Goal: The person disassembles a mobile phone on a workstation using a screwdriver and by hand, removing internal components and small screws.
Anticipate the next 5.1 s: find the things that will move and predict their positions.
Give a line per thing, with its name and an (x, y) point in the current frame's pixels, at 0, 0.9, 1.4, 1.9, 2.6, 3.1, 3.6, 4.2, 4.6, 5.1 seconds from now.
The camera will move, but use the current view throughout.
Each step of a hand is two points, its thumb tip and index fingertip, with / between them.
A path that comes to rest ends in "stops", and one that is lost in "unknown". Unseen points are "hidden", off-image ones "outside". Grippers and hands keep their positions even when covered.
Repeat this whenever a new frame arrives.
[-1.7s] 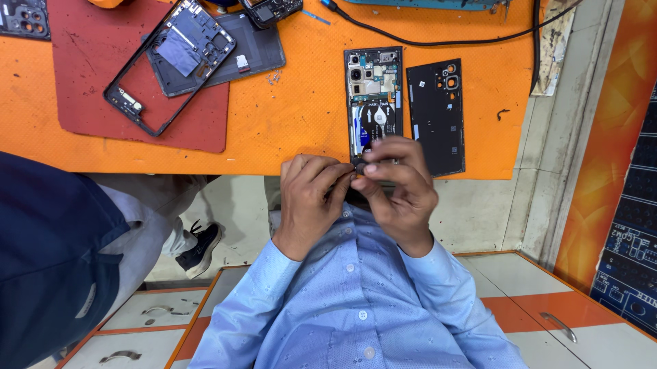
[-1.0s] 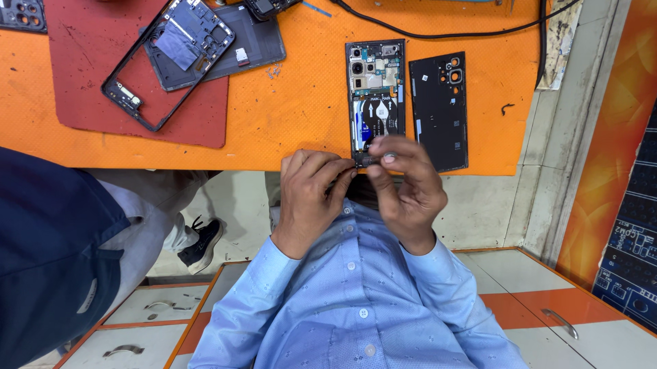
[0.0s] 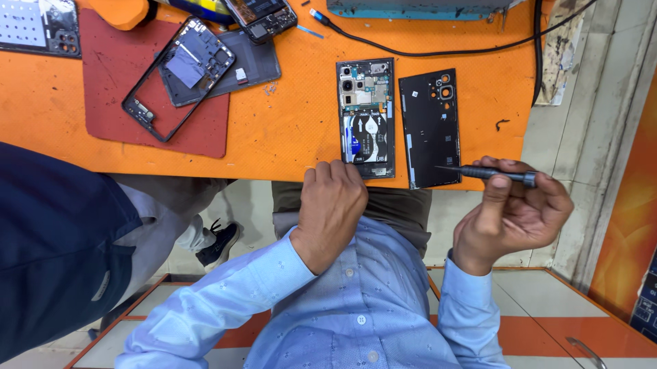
dark precision screwdriver: (491, 173) (532, 179) (539, 172) (542, 171) (522, 169) (488, 141) (455, 135) (449, 132) stops
left hand: (342, 192)/(341, 184) (340, 182)/(337, 179) (430, 146)/(424, 142) (425, 145)/(452, 130) (334, 176)/(325, 156) (364, 193)/(354, 172) (371, 188)/(358, 172) (354, 186)/(353, 174) (357, 188)/(353, 170) (357, 186)/(355, 185)
right hand: (498, 173)/(535, 178) (535, 175)/(575, 181) (526, 174)/(555, 180) (522, 175)/(553, 179) (508, 171)/(557, 178) (481, 155)/(503, 143) (447, 165)/(462, 159) (383, 183)/(389, 165) (382, 184)/(389, 165) (382, 188)/(383, 178)

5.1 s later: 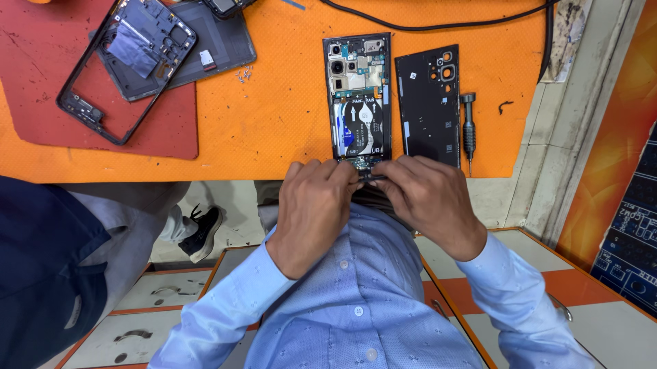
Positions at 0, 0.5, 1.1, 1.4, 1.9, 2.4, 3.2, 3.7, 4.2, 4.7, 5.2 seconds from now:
opened smartphone with exposed internals: (359, 101) (358, 108) (359, 109) (359, 108) (358, 110) (354, 109) (360, 110) (344, 113) (334, 140) stops
dark precision screwdriver: (469, 129) (469, 129) (472, 135) (478, 129) (474, 158) (396, 181) (469, 180) (472, 170) (439, 156) (457, 141) (464, 109)
small black speaker module: (368, 177) (455, 110) (451, 104) stops
left hand: (352, 182)/(350, 181) (338, 165)/(328, 163) (396, 177)/(331, 124) (396, 172)/(331, 121) (355, 190)/(319, 137) (344, 186)/(320, 129) (391, 168)/(329, 117) (358, 181)/(287, 147) (335, 202)/(275, 166) (333, 201)/(285, 162) (336, 197)/(291, 160)
right hand: (380, 181)/(382, 171) (458, 128)/(465, 130) (466, 150)/(487, 132) (473, 144)/(486, 133) (458, 161)/(524, 139) (395, 178)/(441, 175) (454, 173)/(522, 187) (456, 165)/(528, 177) (426, 153)/(486, 158) (443, 141)/(501, 129) (439, 134)/(444, 122)

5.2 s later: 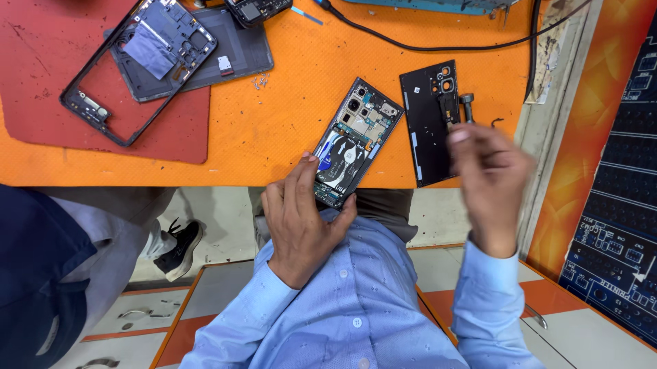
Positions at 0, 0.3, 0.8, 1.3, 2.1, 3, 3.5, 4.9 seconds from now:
left hand: (349, 197)/(311, 158) (350, 198)/(310, 159) (349, 196)/(310, 158) (349, 197)/(310, 159) (350, 196)/(310, 159) (349, 195)/(309, 158) (350, 197)/(310, 160) (342, 214)/(292, 159)
right hand: (448, 139)/(451, 129) (392, 145)/(379, 142) (388, 135)/(377, 140) (383, 147)/(372, 145) (378, 137)/(372, 143) (369, 135)/(363, 143) (366, 139)/(361, 135) (354, 120)/(349, 126)

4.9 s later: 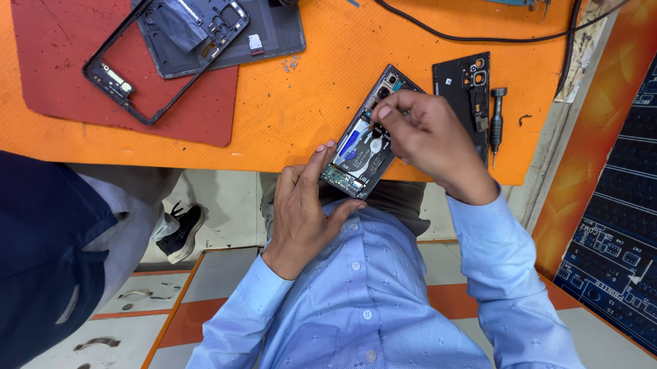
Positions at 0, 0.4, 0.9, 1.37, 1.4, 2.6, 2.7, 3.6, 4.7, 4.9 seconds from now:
opened smartphone with exposed internals: (372, 131) (378, 132) (384, 130) (384, 128) (384, 129) (388, 124) (388, 124) (387, 128) (386, 124) (384, 123)
left hand: (362, 206)/(319, 146) (365, 208)/(324, 149) (371, 204)/(334, 154) (375, 199)/(339, 158) (375, 199)/(339, 157) (381, 169)/(379, 156) (380, 172)/(379, 151) (381, 170)/(381, 141) (381, 165)/(379, 138) (379, 163)/(377, 138)
right hand: (383, 110)/(377, 116) (436, 124)/(429, 122) (393, 170)/(398, 155) (386, 171)/(392, 146) (385, 170)/(392, 145) (401, 181)/(394, 164) (402, 190)/(395, 177) (375, 191)/(389, 210) (378, 207)/(389, 212) (375, 204)/(385, 209)

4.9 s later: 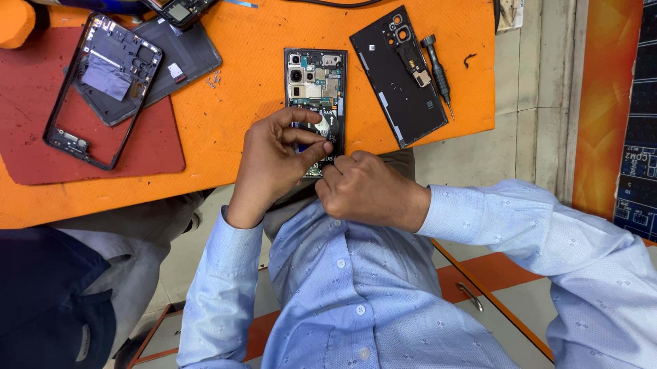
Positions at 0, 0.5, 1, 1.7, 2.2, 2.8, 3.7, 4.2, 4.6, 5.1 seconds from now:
black flex ribbon cable: (333, 134) (338, 133) (338, 129) (341, 120) (340, 119) stops
left hand: (326, 147)/(318, 124) (328, 148)/(320, 121) (329, 143)/(321, 110) (333, 133)/(319, 100) (333, 130)/(318, 101) stops
right hand: (335, 187)/(345, 189) (342, 175)/(347, 173) (334, 162)/(354, 171) (338, 161)/(354, 171) (344, 169)/(350, 172) (334, 160)/(349, 164) (331, 157)/(356, 164) (330, 159)/(358, 169) (334, 158)/(347, 167) (332, 158)/(351, 172)

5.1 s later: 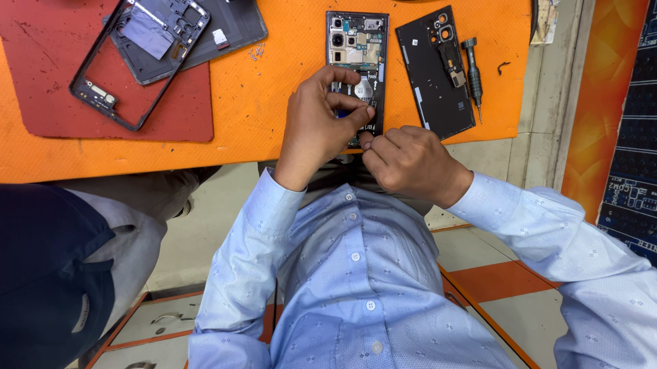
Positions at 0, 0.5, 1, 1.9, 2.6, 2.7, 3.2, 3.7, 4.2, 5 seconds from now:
opened smartphone with exposed internals: (356, 80) (361, 83) (361, 83) (361, 83) (361, 83) (361, 83) (361, 83) (361, 83) (356, 81) (351, 100)
black flex ribbon cable: (373, 104) (377, 107) (377, 110) (376, 110) (438, 89) (449, 75) (438, 73) stops
left hand: (369, 110)/(356, 83) (375, 112)/(362, 86) (374, 113)/(361, 88) (374, 114)/(361, 88) (443, 98)/(425, 74) (462, 77)/(450, 61) (314, 110)/(311, 105) (339, 133)/(325, 113) (375, 134)/(322, 79) (328, 154)/(302, 66)
right hand: (367, 142)/(385, 157) (380, 177)/(376, 148) (361, 181)/(376, 139) (371, 176)/(375, 141) (484, 149)/(492, 148) (492, 151)/(500, 151) (431, 143)/(427, 133) (381, 119)/(380, 101) (480, 82)/(491, 74) (478, 96)/(484, 83)

